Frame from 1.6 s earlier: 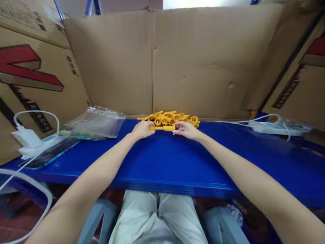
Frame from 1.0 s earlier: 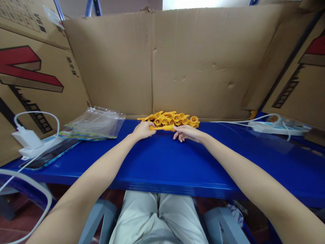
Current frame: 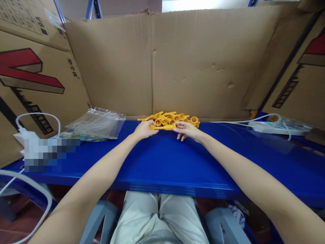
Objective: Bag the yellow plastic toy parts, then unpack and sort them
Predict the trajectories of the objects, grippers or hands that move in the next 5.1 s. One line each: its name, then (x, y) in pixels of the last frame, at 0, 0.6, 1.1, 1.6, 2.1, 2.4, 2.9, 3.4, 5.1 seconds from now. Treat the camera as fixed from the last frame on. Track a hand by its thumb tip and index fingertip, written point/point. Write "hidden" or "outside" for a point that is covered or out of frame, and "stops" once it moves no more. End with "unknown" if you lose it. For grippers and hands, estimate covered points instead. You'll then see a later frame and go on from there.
yellow plastic toy part with T-handle: (163, 127) (164, 128) (164, 128) (164, 128) (164, 128) (164, 128) (164, 128) (164, 127) (201, 125)
left hand: (158, 131)/(155, 128) (159, 131)/(156, 128) (159, 131)/(156, 128) (160, 131)/(156, 128) (160, 132)/(157, 129) (160, 132)/(156, 129) (160, 132)/(156, 129) (161, 132)/(158, 125) (129, 124)/(121, 115)
right hand: (172, 130)/(172, 124) (174, 121)/(174, 130) (173, 127)/(173, 128) (172, 127)/(171, 128) (175, 121)/(173, 131) (177, 121)/(173, 126) (173, 130)/(172, 126) (174, 125)/(172, 123) (199, 129)/(201, 122)

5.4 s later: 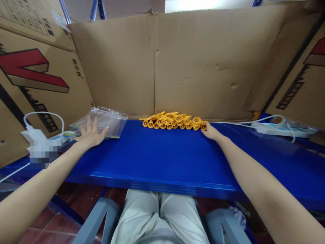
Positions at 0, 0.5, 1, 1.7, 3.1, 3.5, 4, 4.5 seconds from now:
yellow plastic toy part with T-handle: (203, 125) (203, 126) (203, 126) (204, 125) hidden (171, 113) (158, 131) (151, 132)
clear plastic bag with colorful header: hidden hidden hidden (108, 120) (127, 129) (128, 129) (129, 127) (135, 127)
left hand: (107, 124)/(95, 117) (106, 126)/(94, 121) (105, 120)/(93, 113) (127, 127)/(126, 126) (141, 131)/(132, 130) (148, 132)/(136, 130) (144, 135)/(141, 136) (142, 127)/(140, 130)

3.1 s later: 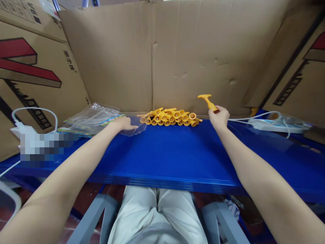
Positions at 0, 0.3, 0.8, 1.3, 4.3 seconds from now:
yellow plastic toy part with T-handle: hidden (169, 109) (156, 127) (149, 128) (145, 129)
clear plastic bag with colorful header: (124, 125) (124, 126) (126, 124) (132, 123) (135, 127)
left hand: (138, 127)/(129, 126) (145, 129)/(134, 127) (141, 132)/(138, 133) (140, 123)/(137, 126) (117, 123)/(120, 119)

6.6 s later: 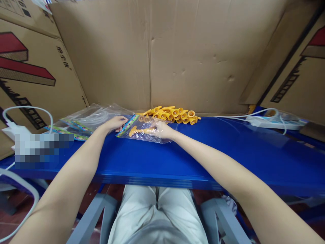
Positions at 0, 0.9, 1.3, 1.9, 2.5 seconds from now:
yellow plastic toy part with T-handle: (140, 131) (125, 133) stops
left hand: (128, 121)/(129, 122) (124, 127)/(125, 117) (130, 122)/(127, 116) (133, 123)/(130, 119) (133, 124)/(130, 120)
right hand: (148, 132)/(148, 132) (140, 137)/(135, 132) (149, 128)/(143, 129) (151, 116)/(154, 113) (153, 112)/(157, 110)

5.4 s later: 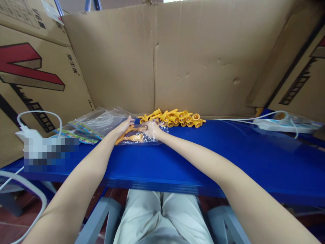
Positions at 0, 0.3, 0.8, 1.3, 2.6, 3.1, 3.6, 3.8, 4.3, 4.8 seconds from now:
yellow plastic toy part with T-handle: hidden hidden hidden (158, 111) (169, 102) (172, 134) (167, 134) (166, 134) (166, 131) (161, 133)
left hand: (130, 116)/(135, 120) (130, 116)/(137, 121) (135, 120)/(138, 123) (137, 124)/(138, 123) (136, 123)/(136, 122) (138, 123)/(138, 123) (138, 118)/(140, 126) (136, 118)/(140, 127) (139, 119)/(142, 130) (140, 120)/(143, 131)
right hand: (141, 131)/(139, 131) (145, 134)/(140, 129) (144, 139)/(140, 142) (159, 110)/(156, 109) (164, 97)/(169, 98) (170, 136)/(162, 135) (176, 136)/(176, 135) (172, 138)/(171, 137) (172, 132)/(170, 133) (169, 134)/(167, 133)

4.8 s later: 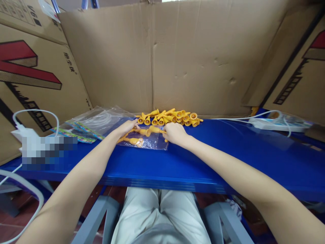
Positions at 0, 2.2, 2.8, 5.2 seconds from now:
clear plastic bag with colorful header: (143, 138) (143, 132) (139, 132) (148, 134)
yellow plastic toy part with T-handle: (159, 131) (147, 128) stops
yellow plastic toy part with T-handle: hidden (150, 115) hidden (163, 129)
left hand: (138, 119)/(141, 130) (137, 123)/(136, 120) (136, 122)/(135, 120) (143, 120)/(145, 119)
right hand: (166, 133)/(165, 132) (155, 112)/(153, 111) unknown

